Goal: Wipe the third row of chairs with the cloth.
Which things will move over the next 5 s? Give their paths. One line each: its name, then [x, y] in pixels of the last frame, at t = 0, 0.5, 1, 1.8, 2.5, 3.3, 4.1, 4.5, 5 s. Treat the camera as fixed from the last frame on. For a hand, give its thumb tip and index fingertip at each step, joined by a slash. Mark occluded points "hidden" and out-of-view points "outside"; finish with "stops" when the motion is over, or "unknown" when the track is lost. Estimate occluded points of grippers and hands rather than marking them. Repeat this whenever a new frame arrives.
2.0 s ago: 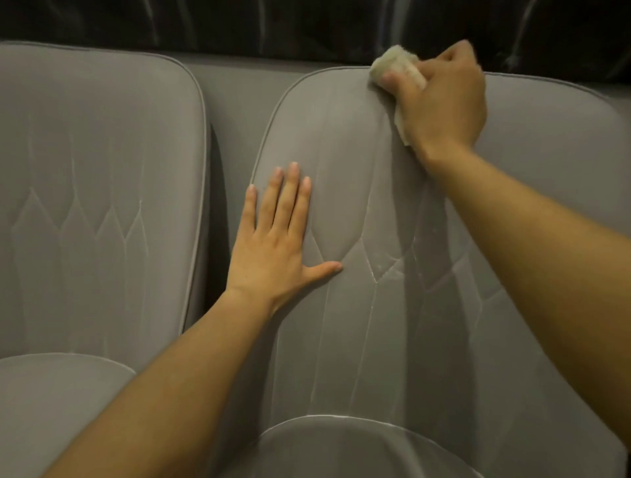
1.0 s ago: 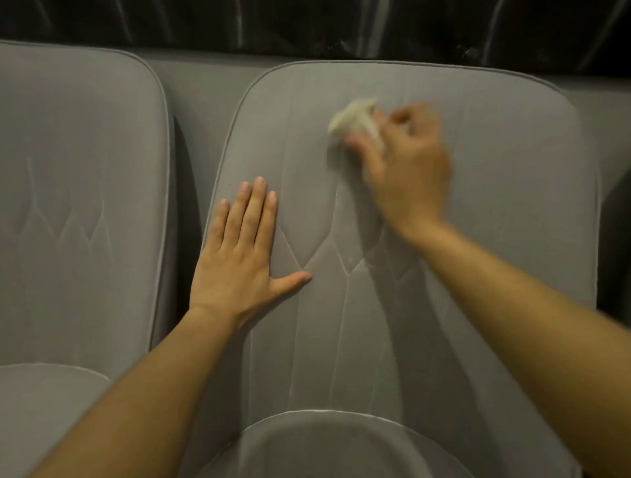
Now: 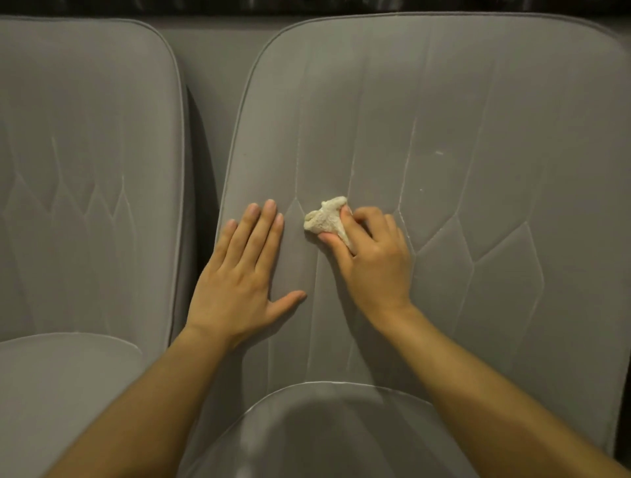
small cream cloth: [326, 219] [316, 257] [305, 306] [356, 242] [353, 271] [368, 229] [446, 26] [384, 130] [370, 154]
left hand: [306, 282]/[276, 208] [296, 295]/[271, 226] [278, 320]/[260, 254] [287, 319]/[270, 250] [309, 296]/[296, 230] [366, 252]/[324, 138] [385, 226]/[341, 106] [384, 226]/[342, 106] [383, 226]/[341, 113]
right hand: [325, 232]/[344, 210] [314, 269]/[332, 247] [305, 321]/[319, 293] [359, 259]/[379, 231] [358, 285]/[372, 262] [371, 248]/[386, 221] [443, 42]/[470, 7] [390, 140]/[404, 115] [377, 170]/[391, 144]

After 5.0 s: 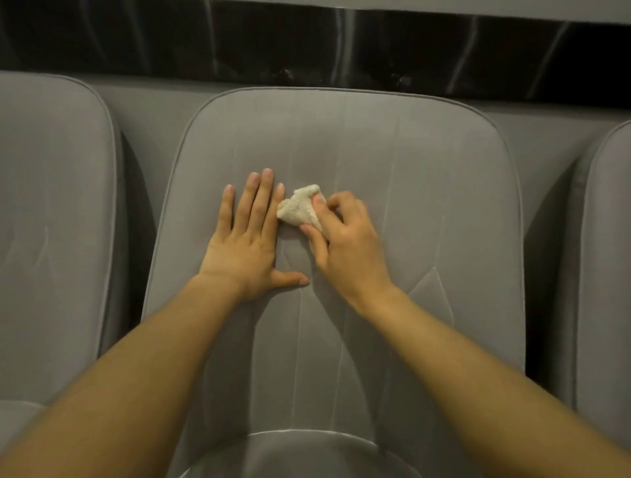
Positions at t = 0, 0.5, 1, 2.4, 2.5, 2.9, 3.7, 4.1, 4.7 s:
small cream cloth: [300, 207] [368, 147] [376, 157] [332, 281] [330, 284] [329, 276] [319, 361] [309, 409] [349, 283]
left hand: [315, 272]/[269, 173] [313, 272]/[273, 177] [312, 306]/[277, 213] [304, 335]/[265, 247] [303, 339]/[265, 253] [300, 347]/[277, 257] [281, 402]/[262, 320] [282, 404]/[259, 323] [341, 323]/[311, 207]
right hand: [306, 222]/[318, 198] [372, 162]/[390, 145] [382, 173]/[402, 145] [342, 300]/[354, 270] [339, 306]/[349, 275] [342, 295]/[351, 266] [333, 376]/[340, 344] [322, 430]/[324, 393] [359, 303]/[369, 274]

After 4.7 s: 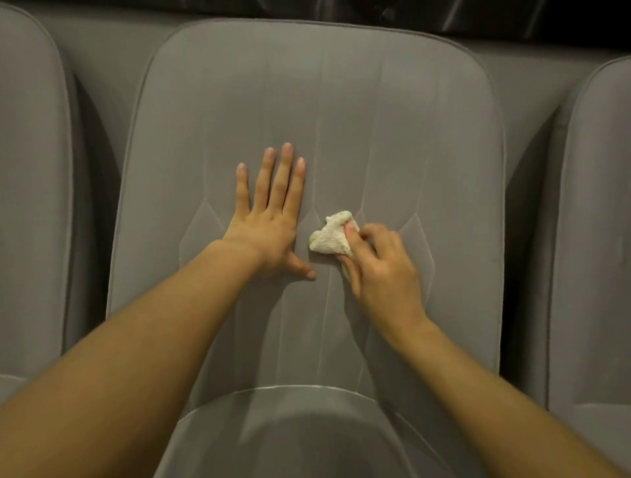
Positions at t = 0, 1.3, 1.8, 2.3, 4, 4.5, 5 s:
small cream cloth: [332, 235] [362, 116] [396, 138] [406, 166] [428, 257] [443, 260] [444, 277]
left hand: [325, 276]/[290, 151] [392, 223]/[335, 93] [390, 229]/[341, 109] [381, 245]/[340, 125] [351, 361]/[323, 253] [346, 369]/[323, 263] [356, 397]/[322, 295]
right hand: [342, 255]/[352, 225] [375, 126]/[378, 92] [406, 152]/[423, 119] [414, 186]/[432, 151] [438, 278]/[457, 250] [452, 280]/[475, 253] [453, 314]/[460, 288]

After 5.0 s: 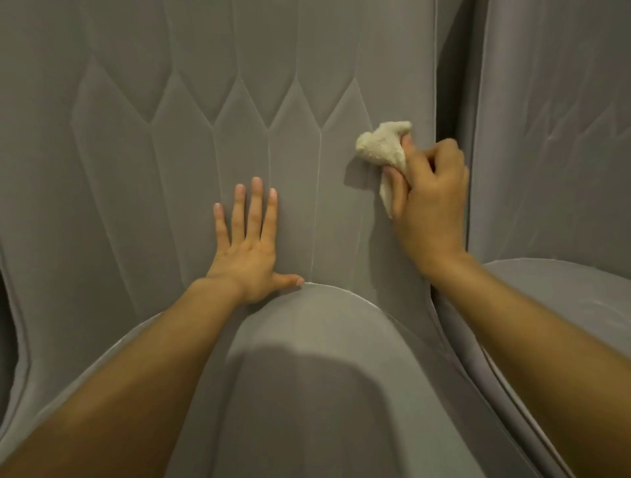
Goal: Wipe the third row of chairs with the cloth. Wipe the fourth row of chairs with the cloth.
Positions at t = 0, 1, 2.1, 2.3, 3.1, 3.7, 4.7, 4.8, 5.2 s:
small cream cloth: [383, 146] [479, 66] outside outside outside outside [540, 254] [534, 257] [488, 272]
left hand: [309, 279]/[264, 181] [330, 202]/[311, 75] outside/[622, 162] outside/[615, 221] outside/[555, 278] [623, 371]/[523, 273] [613, 339]/[495, 284] [609, 337]/[493, 281] [591, 348]/[489, 315]
right hand: [392, 181]/[397, 157] [493, 69]/[497, 51] outside outside outside outside [558, 261]/[543, 251] [550, 261]/[541, 254] [506, 276]/[483, 265]

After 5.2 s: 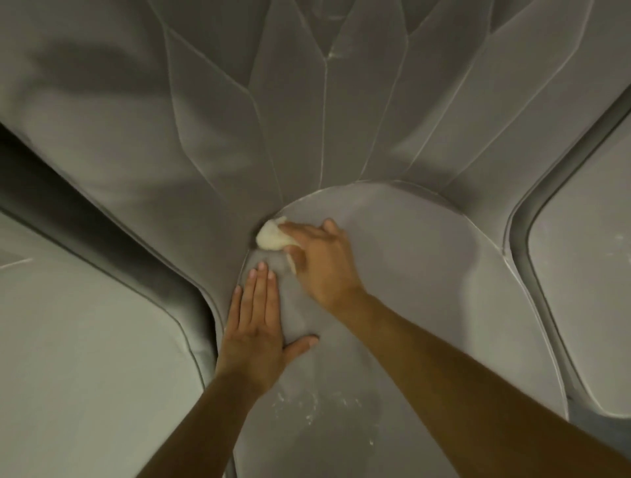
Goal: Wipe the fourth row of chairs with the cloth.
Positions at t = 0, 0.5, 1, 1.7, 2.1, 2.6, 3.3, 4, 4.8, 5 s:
small cream cloth: [274, 235] [276, 222] [337, 193] [266, 278] [266, 230] [249, 368] [231, 328] [346, 249] [362, 354] [339, 396]
left hand: [318, 332]/[269, 276] [309, 332]/[258, 290] [296, 366]/[226, 317] [286, 394]/[204, 333] [292, 388]/[202, 332] [297, 432]/[208, 362] [292, 438]/[208, 364] [331, 453]/[227, 390] [366, 473]/[268, 397] [366, 474]/[271, 392]
right hand: [289, 242]/[279, 218] [291, 233]/[281, 211] [349, 199]/[349, 179] [290, 291]/[267, 269] [275, 242]/[271, 224] [268, 369]/[237, 357] [246, 336]/[230, 312] [361, 264]/[348, 237] [379, 376]/[369, 349] [364, 405]/[348, 376]

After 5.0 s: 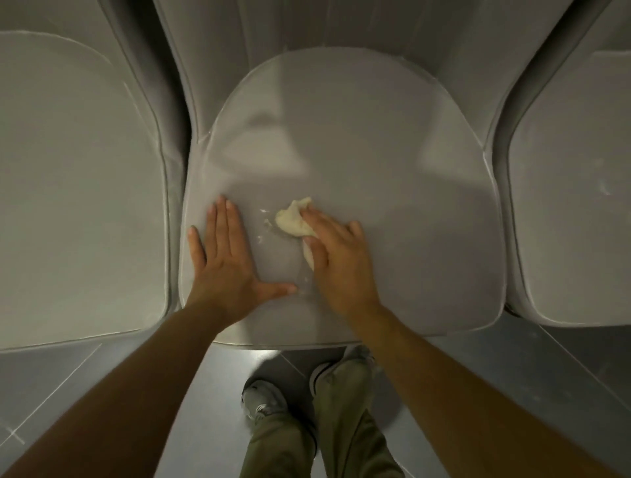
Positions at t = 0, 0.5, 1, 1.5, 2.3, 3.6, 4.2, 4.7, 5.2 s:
small cream cloth: [294, 219] [389, 214] [470, 170] [314, 202] [337, 241] [222, 214] [313, 188] [220, 258] [220, 248]
left hand: [300, 287]/[230, 199] [320, 305]/[247, 220] [340, 302]/[264, 219] [330, 298]/[253, 226] [262, 336]/[184, 248] [228, 345]/[175, 264] [234, 350]/[169, 263] [214, 371]/[146, 280] [203, 381]/[129, 293]
right hand: [315, 233]/[307, 203] [394, 243]/[398, 214] [475, 186]/[487, 162] [334, 216]/[322, 185] [341, 260]/[352, 228] [235, 229]/[228, 200] [328, 205]/[328, 177] [239, 281]/[233, 251] [230, 269]/[233, 239]

